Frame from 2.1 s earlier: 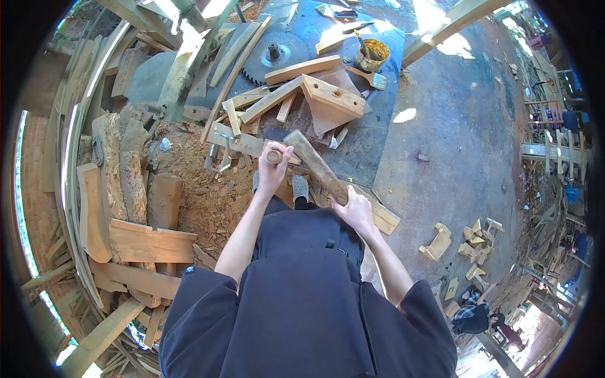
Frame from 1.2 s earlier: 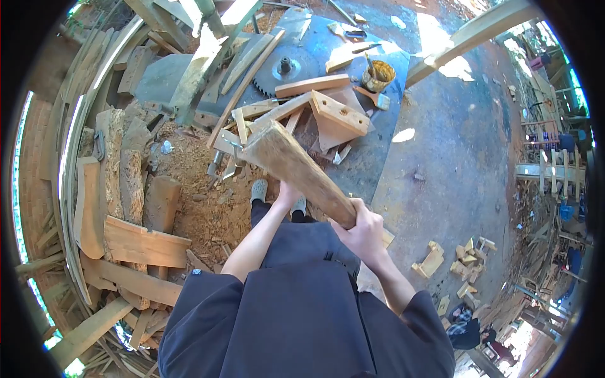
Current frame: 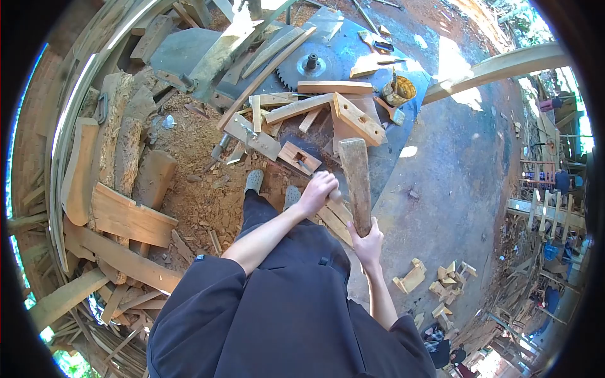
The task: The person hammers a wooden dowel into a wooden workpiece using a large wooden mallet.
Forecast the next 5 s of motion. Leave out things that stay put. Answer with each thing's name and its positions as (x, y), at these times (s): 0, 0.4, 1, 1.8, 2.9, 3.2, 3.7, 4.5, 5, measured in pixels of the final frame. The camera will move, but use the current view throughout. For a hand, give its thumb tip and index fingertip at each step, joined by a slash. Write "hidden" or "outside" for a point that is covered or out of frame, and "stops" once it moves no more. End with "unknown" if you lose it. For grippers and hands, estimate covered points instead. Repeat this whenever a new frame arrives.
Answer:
large wooden mallet: (357, 185) (347, 186) (342, 188) (344, 180) (288, 121) (286, 118) (328, 125) (344, 135) (343, 137)
chisel with round wooden handle: (324, 187) (275, 150) (265, 153) (293, 151) hidden hidden (318, 163) stops
left hand: (334, 193)/(335, 188) (288, 141)/(283, 146) (278, 142)/(276, 148) (312, 144)/(305, 150) (263, 221)/(252, 211) (254, 228)/(248, 217) (256, 217)/(249, 205) stops
right hand: (349, 223)/(360, 221) (346, 219)/(358, 218) (344, 217)/(356, 214) (340, 212)/(350, 213) (285, 162)/(298, 157) (285, 161)/(298, 158) (319, 158)/(326, 159) (327, 160)/(333, 169) (325, 162)/(332, 169)

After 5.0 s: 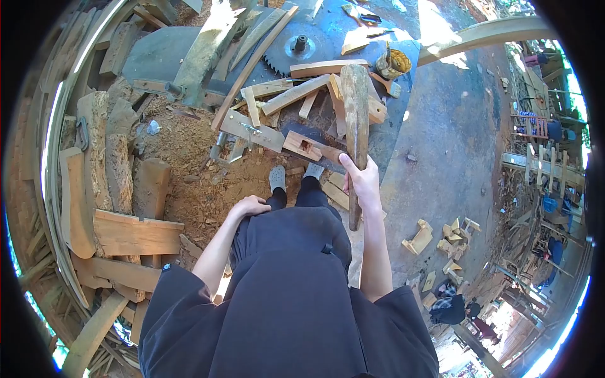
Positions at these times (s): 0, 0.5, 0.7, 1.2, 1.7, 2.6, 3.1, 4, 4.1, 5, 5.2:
large wooden mallet: (356, 127) (358, 130) (360, 131) (358, 128) (356, 127) (357, 126) (356, 125) (355, 124) (354, 124) (365, 136) (362, 150)
chisel with round wooden handle: (333, 155) (333, 155) (333, 155) (333, 155) (333, 155) (333, 155) (333, 155) (333, 155) (333, 155) (312, 159) (293, 155)
left hand: (269, 210)/(265, 202) (274, 206)/(262, 204) (273, 209)/(259, 211) (272, 213)/(262, 214) (270, 213)/(263, 214) (272, 220)/(257, 212) (272, 219)/(258, 210) (273, 206)/(259, 192) (279, 199)/(268, 179) (323, 160)/(315, 148) (307, 156)/(298, 146)
right hand: (343, 155)/(348, 159) (345, 157)/(351, 164) (347, 159)/(352, 163) (345, 158)/(350, 162) (344, 156)/(351, 162) (346, 155)/(351, 161) (345, 154)/(349, 159) (343, 154)/(348, 157) (343, 154)/(347, 156) (360, 164)/(364, 169) (359, 172)/(364, 176)

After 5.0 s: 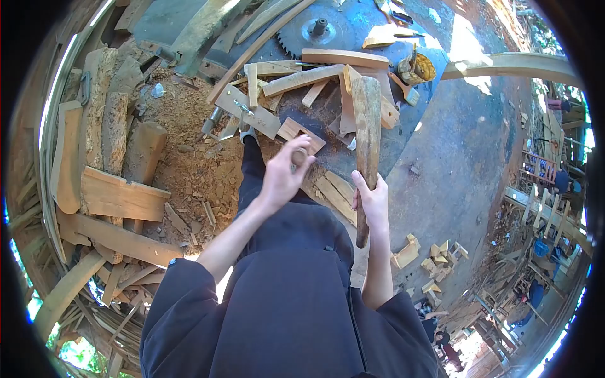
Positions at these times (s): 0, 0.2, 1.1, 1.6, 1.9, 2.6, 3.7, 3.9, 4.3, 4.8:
large wooden mallet: (368, 140) (363, 155) (342, 173) (342, 173) (343, 172) (347, 168) (324, 179) (359, 157) (361, 170) (397, 192)
chisel with round wooden handle: (300, 156) (280, 146) (309, 151) (312, 149) (316, 149) (329, 147) (328, 157) (328, 160) (336, 161) (348, 174)
left hand: (313, 159)/(307, 143) (296, 150)/(288, 137) (311, 155)/(308, 140) (313, 153)/(310, 138) (316, 154)/(312, 139) (328, 149)/(324, 134) (331, 152)/(330, 140) (327, 159)/(331, 145) (334, 160)/(338, 145) (344, 170)/(351, 158)
right hand: (355, 171)/(359, 177) (354, 179)/(358, 185) (341, 204)/(349, 203) (342, 204)/(350, 202) (342, 204)/(350, 204) (346, 201)/(355, 199) (360, 241)/(385, 226) (359, 223)/(377, 214) (360, 217)/(373, 208) (366, 219)/(376, 215)

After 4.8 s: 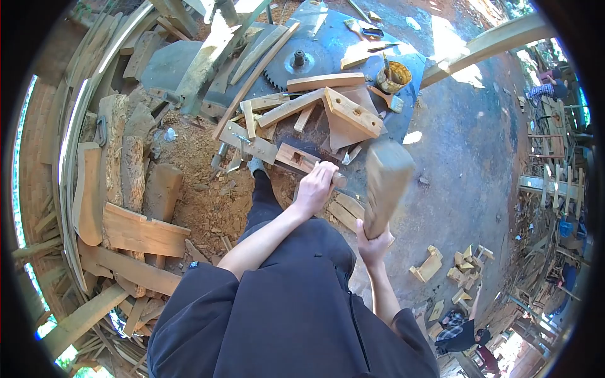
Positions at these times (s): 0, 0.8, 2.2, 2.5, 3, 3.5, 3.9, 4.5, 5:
large wooden mallet: (384, 189) (346, 180) (337, 191) (337, 191) (298, 180) (311, 174) (323, 177) (372, 211) (340, 178)
chisel with round wooden handle: (331, 178) (265, 156) (286, 154) (288, 153) hidden hidden hidden (319, 164) (316, 167)
left hand: (333, 178)/(335, 166) (279, 155)/(276, 148) (300, 156)/(295, 145) (302, 155)/(298, 144) (297, 159)/(292, 154) (307, 167)/(309, 156) (312, 168)/(311, 156) (321, 174)/(320, 162) (321, 170)/(319, 158)
right hand: (357, 219)/(368, 215) (352, 214)/(362, 209) (346, 224)/(357, 219) (345, 224)/(357, 219) (347, 225)/(367, 207) (340, 217)/(352, 202) (338, 223)/(352, 212) (354, 233)/(367, 221) (349, 221)/(358, 212)

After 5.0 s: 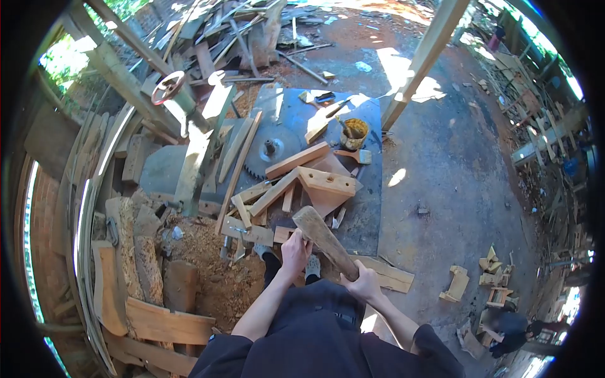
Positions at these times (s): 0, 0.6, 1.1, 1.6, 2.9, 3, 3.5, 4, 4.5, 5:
large wooden mallet: (326, 243) (343, 230) (330, 250) (358, 244) (331, 257) (330, 255) (330, 254) (313, 234) (309, 249) (333, 224)
chisel with round wooden handle: (304, 239) (305, 236) (305, 238) (320, 238) (275, 235) (275, 232) (279, 233) (284, 235) (290, 237) (295, 238)
left hand: (310, 240)/(305, 231) (318, 234)/(311, 230) (323, 233)/(319, 229) (328, 237)/(325, 233) (289, 227)/(286, 235) (290, 224)/(288, 233) (293, 225)/(289, 233) (303, 231)/(298, 237) stops

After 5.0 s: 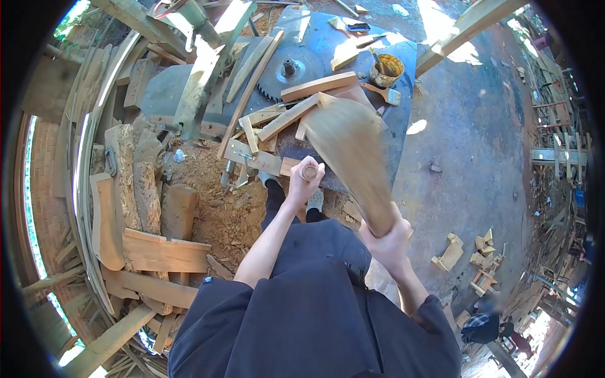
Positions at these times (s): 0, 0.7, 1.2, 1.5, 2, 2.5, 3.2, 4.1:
large wooden mallet: (357, 165) (364, 209) (347, 184) (410, 191) (358, 193) (349, 200) (351, 199) (321, 199)
chisel with round wooden handle: (308, 173) (319, 174) (325, 183) (329, 183) (287, 165) (290, 166) (296, 164) hidden
left hand: (322, 165)/(316, 171) (332, 172)/(326, 172) (338, 181)/(336, 175) (336, 179)/(332, 177) (304, 158)/(298, 166) (307, 160)/(303, 167) (313, 160)/(308, 166) (329, 169)/(322, 172)
right hand: (360, 228)/(369, 214) (352, 236)/(364, 223) (360, 223)/(367, 211) (386, 227)/(391, 223) (372, 233)/(380, 224) (364, 235)/(373, 228) (365, 234)/(374, 229) (345, 234)/(356, 226)

